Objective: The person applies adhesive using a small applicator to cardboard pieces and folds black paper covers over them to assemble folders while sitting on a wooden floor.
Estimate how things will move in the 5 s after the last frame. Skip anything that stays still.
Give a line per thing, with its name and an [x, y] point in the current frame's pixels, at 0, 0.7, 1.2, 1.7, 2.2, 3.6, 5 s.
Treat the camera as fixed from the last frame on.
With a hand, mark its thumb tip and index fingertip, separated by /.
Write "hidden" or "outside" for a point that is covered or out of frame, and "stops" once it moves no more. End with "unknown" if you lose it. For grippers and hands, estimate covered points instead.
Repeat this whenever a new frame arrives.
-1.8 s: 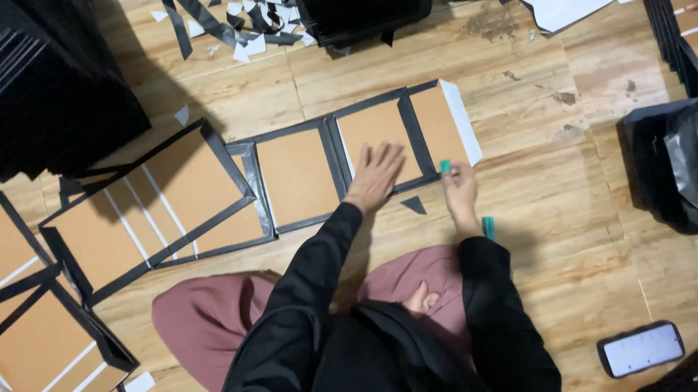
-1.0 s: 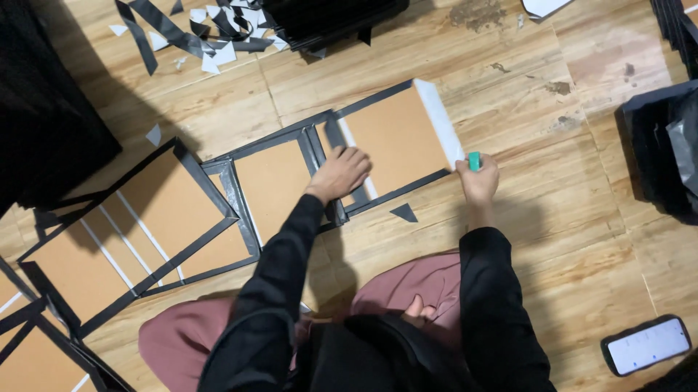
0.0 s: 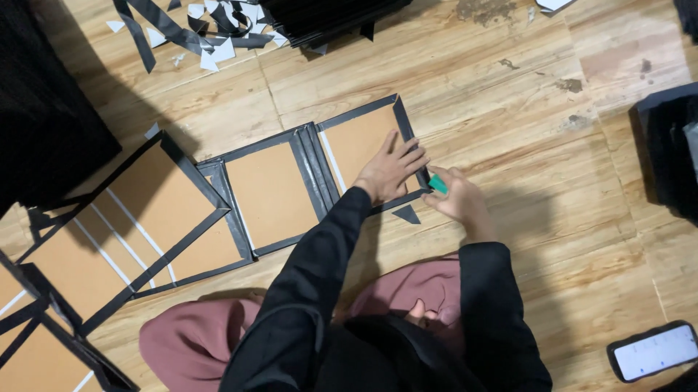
green applicator stick: [438, 184] [394, 101] [422, 182] [430, 160] [410, 145] [435, 180] [435, 180]
black-edged cardboard folder cover: [124, 232] [124, 232] [124, 232] [124, 232] [124, 232] [126, 229] [242, 208]
stack of black-edged folder covers: [327, 174] [317, 177] [317, 177] [317, 177] [317, 177] [295, 187] [307, 190]
left hand: [404, 186]/[429, 157] [401, 180]/[411, 160] [398, 181]/[403, 165] [395, 181]/[403, 165] [394, 183]/[402, 167] [216, 238]/[182, 227] [140, 254]/[126, 262]
right hand: [425, 197]/[431, 169] [395, 107]/[396, 96] [423, 190]/[427, 181] [433, 154]/[444, 156] [402, 148]/[408, 138] [298, 202]/[340, 195] [319, 211]/[335, 202]

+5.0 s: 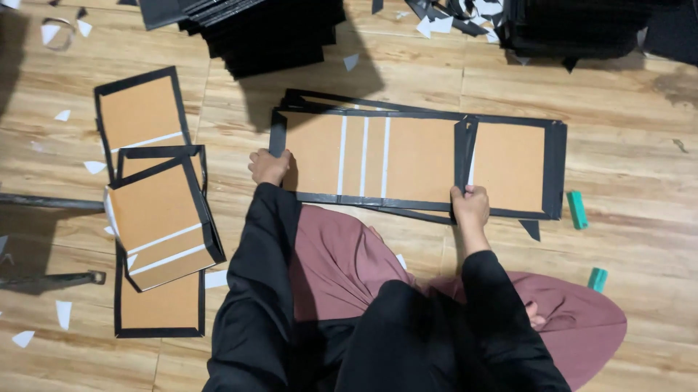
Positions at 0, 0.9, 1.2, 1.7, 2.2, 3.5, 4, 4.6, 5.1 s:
black-edged cardboard folder cover: [369, 159] [368, 146] [366, 146] [341, 157] [365, 144] [448, 153] [456, 166] hidden hidden
stack of black-edged folder covers: [458, 166] [462, 161] [462, 160] [469, 163] [461, 159] [451, 158] [455, 169] [454, 172] [428, 220]
left hand: [287, 151]/[266, 153] [286, 144]/[265, 143] [282, 148]/[263, 145] [257, 160]/[248, 162] [281, 138]/[262, 136] [356, 134]/[342, 140] [370, 142]/[351, 140] [330, 169]/[314, 136] [412, 284]/[433, 221]
right hand: [454, 189]/[469, 189] [445, 181]/[468, 178] [432, 185]/[465, 178] [422, 186]/[445, 178] [440, 170]/[467, 169] [558, 150]/[570, 172] [550, 156]/[557, 169] [566, 225]/[607, 209] [547, 229]/[569, 217]

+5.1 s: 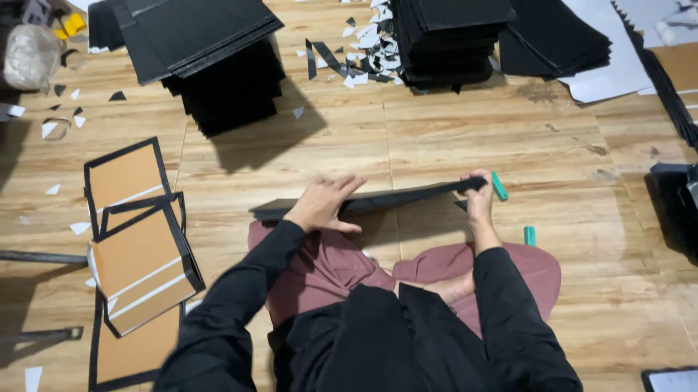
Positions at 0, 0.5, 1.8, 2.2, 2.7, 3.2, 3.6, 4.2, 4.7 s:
stack of black-edged folder covers: [373, 200] [368, 182] [346, 216] [318, 224] [342, 228] [373, 200] [371, 200] [369, 208] [371, 193]
left hand: [360, 232]/[364, 177] [348, 188]/[352, 149] [308, 208]/[266, 209] [292, 234]/[246, 227] [292, 208]/[254, 180] [332, 158]/[328, 157] [333, 157]/[325, 162] [265, 134]/[277, 128] [257, 144]/[264, 150]
right hand: [463, 186]/[474, 172] [437, 190]/[478, 177] [450, 224]/[434, 226] [396, 239]/[394, 243] [416, 236]/[419, 243] [458, 225]/[439, 224] [452, 233]/[435, 232] [448, 224]/[438, 224] [460, 220]/[434, 234]

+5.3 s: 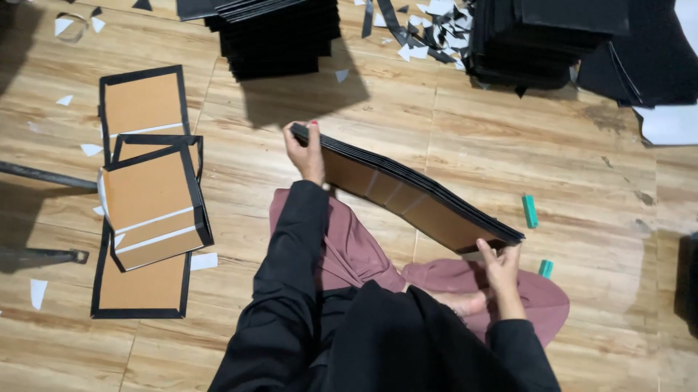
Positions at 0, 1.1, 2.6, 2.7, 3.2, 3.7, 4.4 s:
stack of black-edged folder covers: [404, 191] [396, 172] [396, 180] [395, 177] [393, 178] [390, 173] [376, 209]
left hand: [313, 124]/[304, 126] [291, 112]/[289, 121] [455, 190]/[447, 174] [454, 191]/[446, 173] [452, 196]/[450, 173] [454, 188]/[448, 165] [340, 177]/[280, 181]
right hand: [480, 242]/[503, 225] [477, 210]/[502, 193] [510, 210]/[516, 203] [510, 208]/[511, 200] [510, 193]/[511, 190] [522, 180]/[515, 175] [457, 223]/[455, 232]

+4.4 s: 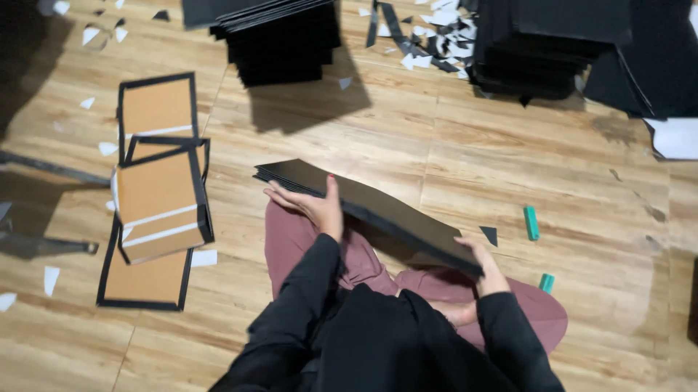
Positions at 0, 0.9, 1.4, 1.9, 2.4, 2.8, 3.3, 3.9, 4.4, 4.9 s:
green applicator stick: [531, 223] [531, 223] [531, 223] [531, 223] [524, 211] [615, 315] hidden hidden hidden hidden
stack of black-edged folder covers: [371, 212] outside outside outside outside outside outside hidden hidden hidden
stack of cardboard covers with white flaps: hidden hidden hidden hidden hidden hidden [666, 242] [664, 219] [675, 169] [656, 175]
right hand: [455, 232]/[454, 241] [397, 86]/[398, 70] [307, 3]/[314, 21] [538, 238]/[549, 230] [514, 225]/[528, 212] [594, 324]/[617, 321] unknown

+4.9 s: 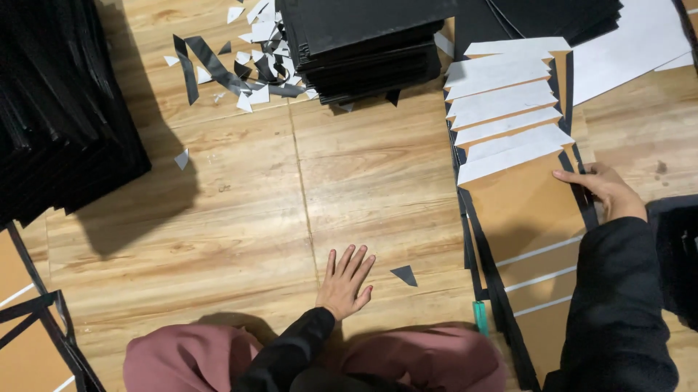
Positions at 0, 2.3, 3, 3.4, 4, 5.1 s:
green applicator stick: hidden hidden hidden outside outside [472, 342]
stack of cardboard covers with white flaps: [526, 212] outside outside [285, 266] [255, 282] [272, 252]
left hand: [371, 287]/[374, 257] [300, 391]/[411, 366] [312, 332]/[331, 293] [231, 291]/[236, 290] [305, 295]/[295, 263] [321, 237]/[337, 233]
right hand: [554, 176]/[578, 174] outside [571, 308]/[575, 305] [336, 254]/[345, 255] outside [499, 358]/[492, 347]

